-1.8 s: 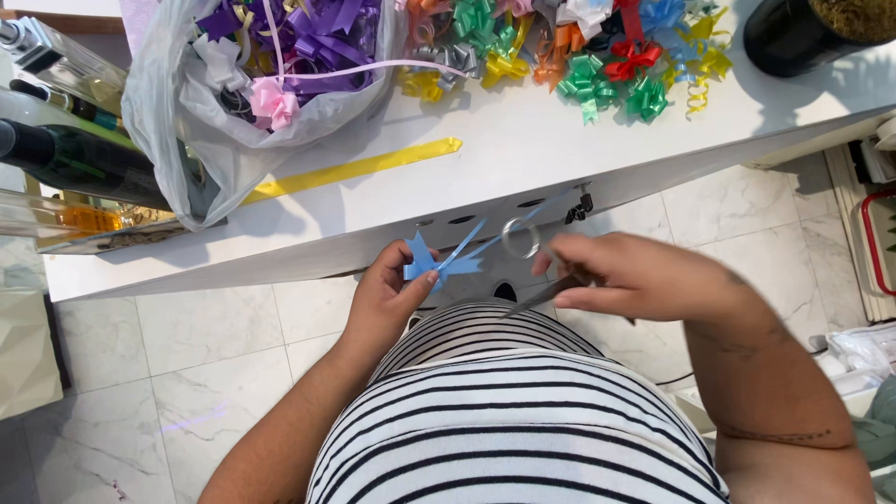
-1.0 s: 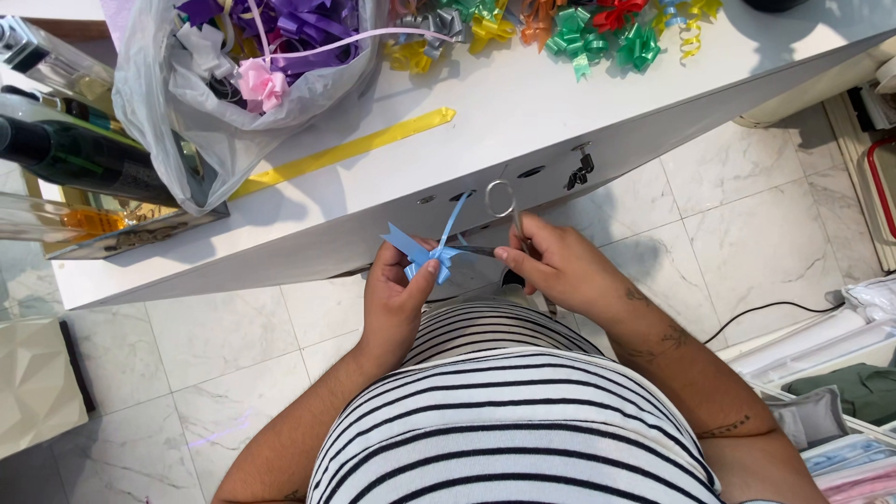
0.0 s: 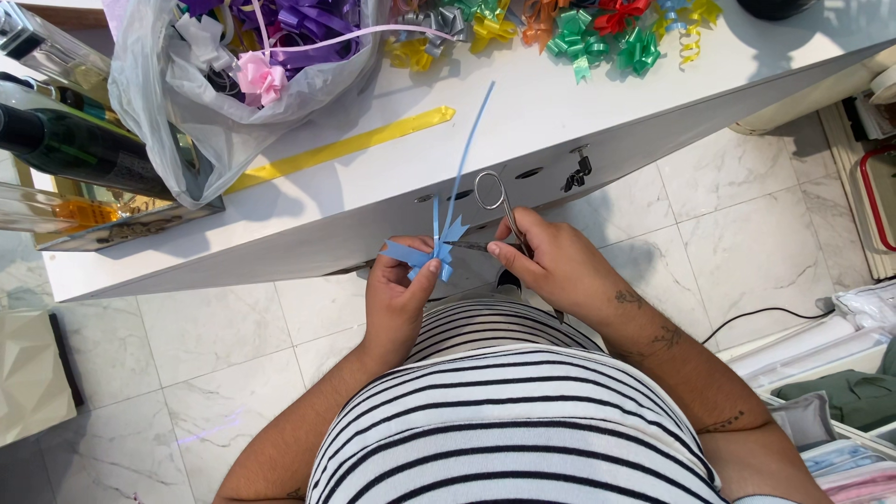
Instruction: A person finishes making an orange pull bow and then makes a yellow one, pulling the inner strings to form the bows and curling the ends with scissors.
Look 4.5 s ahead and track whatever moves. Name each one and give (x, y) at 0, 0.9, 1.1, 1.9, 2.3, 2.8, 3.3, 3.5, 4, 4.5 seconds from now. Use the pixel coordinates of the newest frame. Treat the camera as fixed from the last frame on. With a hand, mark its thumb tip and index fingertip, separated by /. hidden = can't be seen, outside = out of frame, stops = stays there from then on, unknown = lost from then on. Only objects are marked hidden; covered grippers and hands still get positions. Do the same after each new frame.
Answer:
light blue pull bow: (433, 255) (446, 272) (446, 270) (455, 300) (432, 301) (372, 285) (398, 278) (413, 278) (420, 283) (434, 304)
metal scissors: (521, 245) (495, 258) (497, 261) (500, 276) (519, 278) (611, 229) (526, 271) (512, 266) (502, 267) (485, 279)
left hand: (438, 261)/(429, 254) (455, 279)/(446, 267) (456, 280)/(440, 240) (466, 298)/(471, 295) (430, 288)/(445, 290) (372, 285)/(384, 276) (400, 286)/(394, 278) (414, 285)/(408, 277) (423, 288)/(418, 279) (438, 306)/(441, 293)
right hand: (496, 247)/(502, 241) (454, 268)/(482, 272) (455, 270)/(482, 268) (480, 287)/(495, 297) (498, 267)/(520, 288) (610, 194)/(621, 233) (514, 281)/(519, 270) (486, 278)/(505, 278) (475, 270)/(493, 271) (454, 295)/(477, 288)

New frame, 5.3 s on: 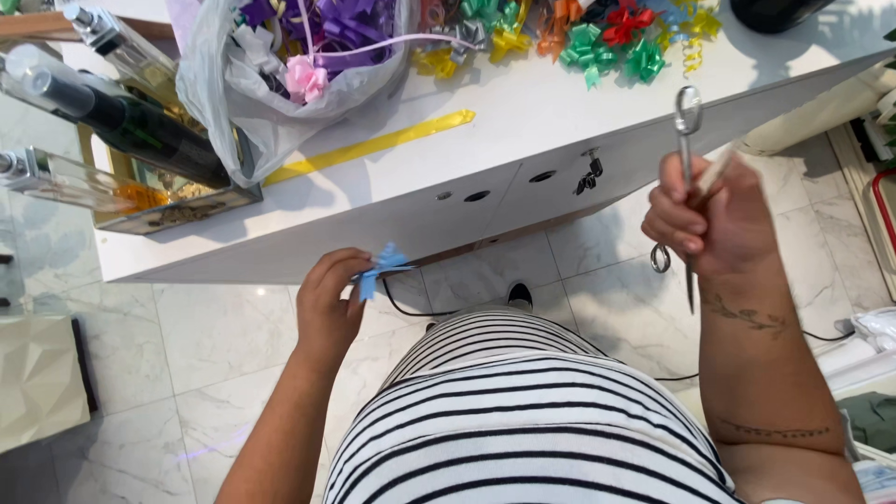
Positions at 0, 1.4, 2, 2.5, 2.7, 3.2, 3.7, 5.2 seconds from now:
light blue pull bow: (379, 269) outside outside stops
metal scissors: (687, 182) (563, 104) (540, 109) (547, 108) stops
yellow pull bow ribbon: (370, 146) (370, 146) (370, 146) (421, 117) (376, 158) (393, 262) (351, 300) (513, 214)
left hand: (365, 270)/(371, 266) outside (593, 16)/(608, 9) (410, 199)/(405, 158) (407, 206)/(402, 178) (322, 266)/(324, 226) (360, 291)/(363, 245) (478, 201)/(485, 206)
right hand: (725, 154)/(684, 201) (507, 128)/(499, 107) (508, 104)/(504, 98) (454, 172)/(445, 139) (415, 199)/(397, 173) (430, 265)/(415, 243) (412, 301)/(402, 297) (523, 221)/(523, 222)

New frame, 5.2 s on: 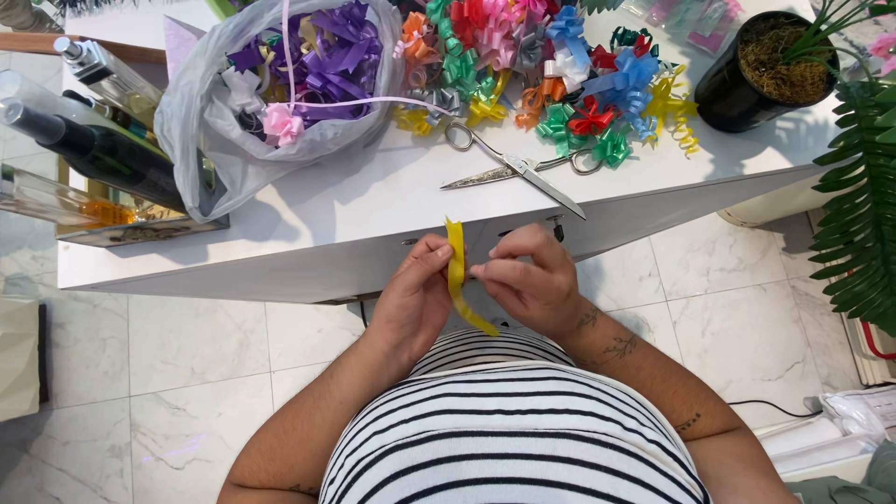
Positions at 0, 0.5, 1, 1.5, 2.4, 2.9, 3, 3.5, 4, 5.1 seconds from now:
yellow pull bow ribbon: (456, 273) (456, 269) (451, 264) (455, 266) (471, 271) (470, 289) (468, 297) (447, 314) (424, 329) (369, 386)
left hand: (444, 245)/(451, 250) (452, 260)/(451, 259) (439, 259)/(422, 249) (443, 270)/(447, 257) (468, 270)/(466, 263) (468, 292)/(468, 285) (464, 296)/(462, 287) (449, 300)/(444, 300) (422, 320)/(424, 322) (389, 375)/(384, 365)
right hand: (481, 272)/(480, 273) (470, 265)/(473, 261) (452, 305)/(453, 301) (459, 276)/(463, 268) (477, 258)/(469, 258) (473, 231)/(464, 228) (484, 205)/(478, 203) (567, 131)/(570, 132) (628, 196)/(660, 157) (421, 324)/(419, 318)

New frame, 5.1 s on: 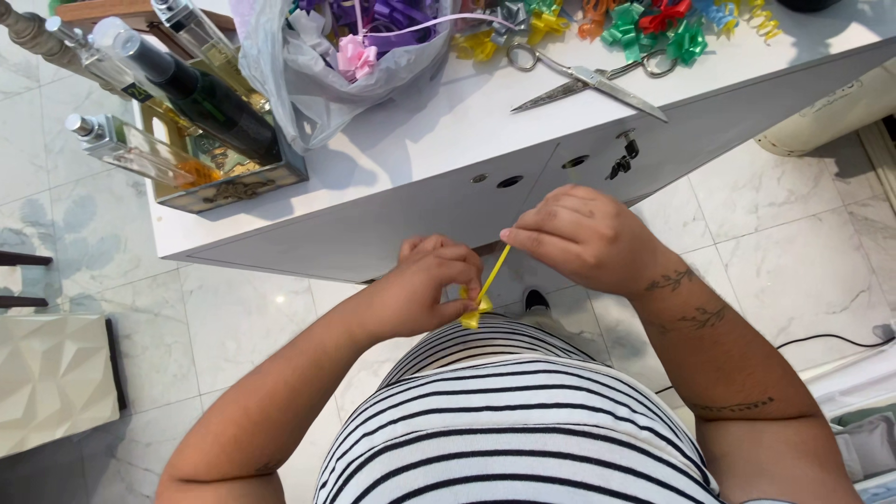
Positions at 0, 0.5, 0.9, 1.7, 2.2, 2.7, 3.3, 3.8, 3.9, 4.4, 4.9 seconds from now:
yellow pull bow ribbon: (476, 305) (537, 220) (563, 151) (573, 187) (590, 219) (564, 199) (552, 196) (547, 200) (544, 196) (552, 202) (550, 199)
left hand: (477, 311)/(470, 303) (536, 209)/(535, 206) (546, 157)/(538, 161) (561, 182)/(557, 170) (584, 217)/(590, 201) (556, 202)/(554, 182) (553, 191)/(552, 149) (547, 195)/(537, 135) (545, 196)/(518, 153) (544, 192)/(530, 182) (533, 192)/(528, 186)
right hand: (518, 240)/(511, 238) (574, 176)/(571, 172) (549, 236)/(543, 223) (585, 146)/(576, 154) (590, 184)/(560, 181) (578, 176)/(578, 174) (571, 185)/(559, 181) (554, 180)/(544, 181) (558, 171)/(547, 174) (574, 161)/(555, 166) (569, 173)/(561, 165)

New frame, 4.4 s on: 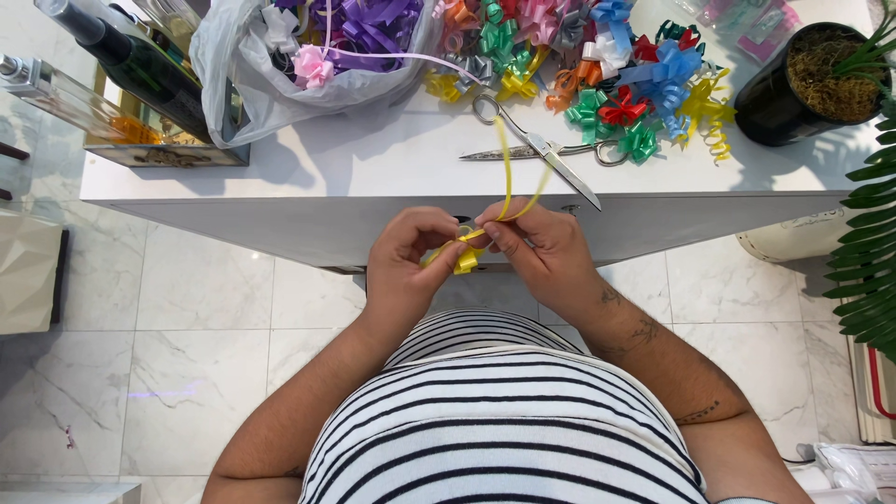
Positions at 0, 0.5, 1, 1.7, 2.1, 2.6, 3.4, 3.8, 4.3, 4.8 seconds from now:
yellow pull bow ribbon: (466, 256) (467, 253) (464, 268) (479, 270) (473, 266) (472, 269) (475, 271) stops
left hand: (467, 243)/(455, 230) (459, 240)/(458, 232) (463, 252)/(458, 239) (473, 260)/(468, 260) (470, 262)/(469, 260) (466, 260)/(472, 239) (471, 266)/(473, 253) (468, 264)/(468, 256) (471, 265)/(469, 255) (470, 272)/(469, 268)
right hand: (491, 226)/(474, 225) (481, 236)/(478, 226) (472, 249)/(464, 246) (483, 259)/(476, 253) (484, 259)/(478, 248) (481, 257)/(472, 249) (495, 260)/(499, 257) (494, 269)/(495, 271) (491, 273)/(501, 278) (497, 267)/(523, 264)

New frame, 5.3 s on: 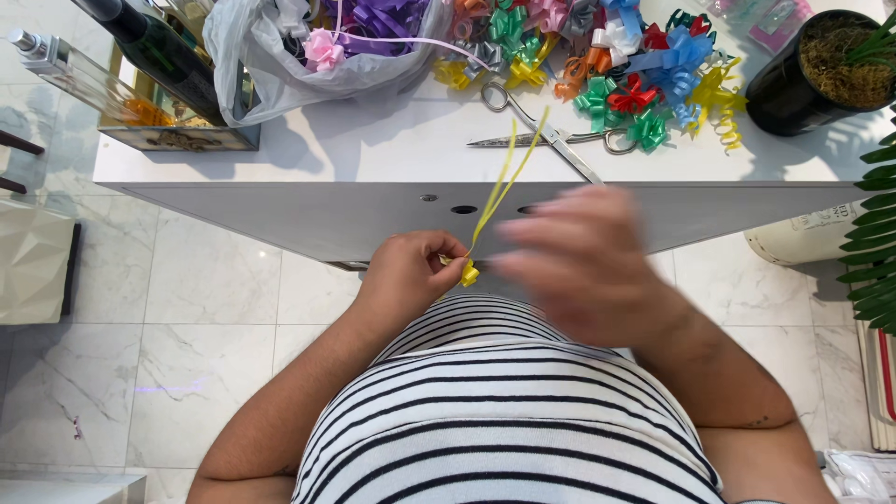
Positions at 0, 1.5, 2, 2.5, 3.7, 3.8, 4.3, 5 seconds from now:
yellow pull bow ribbon: (468, 272) (473, 273) (470, 284) (472, 264) (490, 253) (482, 251) (461, 231) (410, 194)
left hand: (461, 264)/(463, 267) (467, 265)/(473, 260) (472, 258)/(476, 263) (481, 258)/(482, 252) (335, 236)/(329, 213) (409, 258)/(403, 205) (453, 230)/(447, 232) (399, 192)/(389, 195)
right hand: (536, 291)/(500, 272) (495, 209)/(501, 246) (509, 218)/(488, 217) (479, 249)/(488, 248) (492, 233)/(500, 233) (484, 234)/(492, 231) (477, 241)/(480, 240) (517, 279)/(523, 269)

